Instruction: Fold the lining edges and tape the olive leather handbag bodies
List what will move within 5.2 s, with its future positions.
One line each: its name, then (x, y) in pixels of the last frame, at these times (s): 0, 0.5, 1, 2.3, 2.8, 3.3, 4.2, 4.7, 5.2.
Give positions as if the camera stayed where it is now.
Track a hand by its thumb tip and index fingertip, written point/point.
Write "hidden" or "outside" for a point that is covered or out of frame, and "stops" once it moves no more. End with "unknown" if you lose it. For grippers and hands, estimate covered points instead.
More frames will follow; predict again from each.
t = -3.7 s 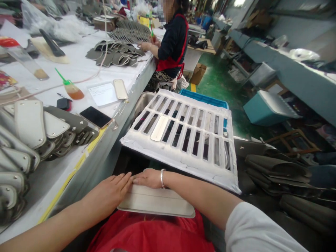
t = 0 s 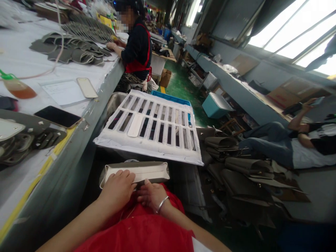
olive handbag body with cream lining: (135, 174) (134, 173) (133, 173) (137, 173) (136, 176) (145, 182) (144, 173) (143, 169) (143, 171)
yellow forked plastic tool: hidden hidden hidden outside outside (110, 230) (179, 160) (177, 153) (178, 154)
left hand: (134, 182)/(132, 182) (131, 178)/(130, 180) (113, 179)/(115, 177) (91, 188)/(101, 171) outside unknown

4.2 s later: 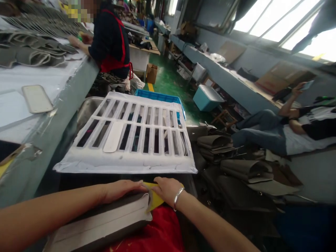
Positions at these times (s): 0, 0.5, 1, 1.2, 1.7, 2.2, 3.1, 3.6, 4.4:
olive handbag body with cream lining: (102, 224) (105, 212) (105, 218) (106, 218) (103, 223) (115, 229) (95, 233) (92, 228) (88, 229)
yellow forked plastic tool: (155, 194) (153, 182) (153, 184) (154, 186) (156, 194) (169, 215) (162, 218) (157, 220) (150, 216)
left hand: (143, 182)/(151, 194) (140, 176)/(145, 188) (141, 186)/(142, 199) (142, 188)/(143, 202) (144, 194)/(151, 193) (147, 211)/(145, 188) (140, 220)/(148, 190) (137, 220)/(147, 189) (139, 229)/(144, 193)
right hand: (153, 186)/(156, 185) (144, 179)/(150, 184) (142, 182)/(149, 186) (142, 184)/(149, 188) (144, 188)/(149, 193) (156, 196)/(161, 204) unknown

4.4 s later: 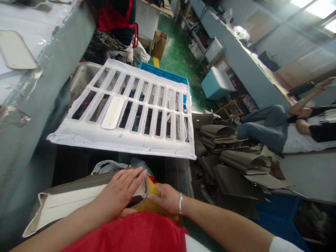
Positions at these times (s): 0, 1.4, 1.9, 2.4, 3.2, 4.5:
yellow forked plastic tool: (152, 197) (151, 196) (150, 193) (150, 190) (173, 181) (155, 175)
left hand: (138, 206)/(145, 174) (135, 203)/(145, 174) (137, 204)/(146, 173) (138, 198)/(146, 172) (136, 204)/(141, 175) (141, 197)/(145, 176)

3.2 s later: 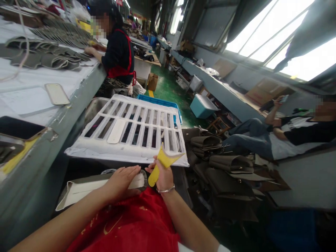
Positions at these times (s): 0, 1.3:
yellow forked plastic tool: (162, 163) (149, 163)
right hand: (157, 159)/(156, 157) (146, 160)/(144, 157)

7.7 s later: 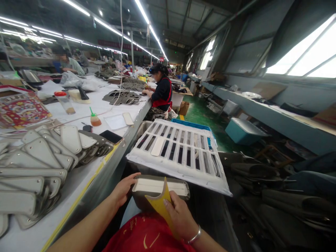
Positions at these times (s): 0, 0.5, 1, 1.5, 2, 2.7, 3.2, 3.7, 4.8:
yellow forked plastic tool: (164, 206) (163, 208) (152, 215) (135, 217) (133, 221) (128, 234) (127, 229) (126, 224) hidden
left hand: (139, 182)/(141, 174) (136, 178)/(139, 178) (130, 173)/(140, 173) (126, 177)/(138, 174) (129, 173)/(139, 172) (137, 170)/(141, 171) (150, 175)/(150, 171) (154, 168)/(150, 163) (121, 183)/(123, 177)
right hand: (166, 200)/(166, 203) (159, 202)/(161, 205) (147, 200)/(147, 203) (135, 203)/(135, 204) (135, 194)/(131, 200) (142, 186)/(134, 199) unknown

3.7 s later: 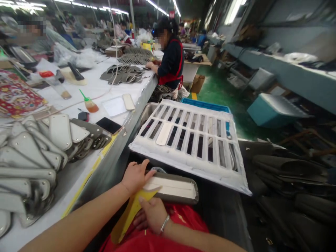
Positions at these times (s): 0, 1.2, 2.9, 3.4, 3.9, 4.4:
olive handbag body with cream lining: (167, 188) (164, 186) (155, 180) (155, 180) (155, 180) hidden
yellow forked plastic tool: (132, 210) hidden outside stops
olive oval base panel with studs: hidden hidden hidden (134, 215) (165, 192) (164, 190)
left hand: (153, 170)/(150, 161) (112, 192)/(117, 180) unknown
right hand: (139, 195)/(135, 209) (200, 190)/(195, 182) unknown

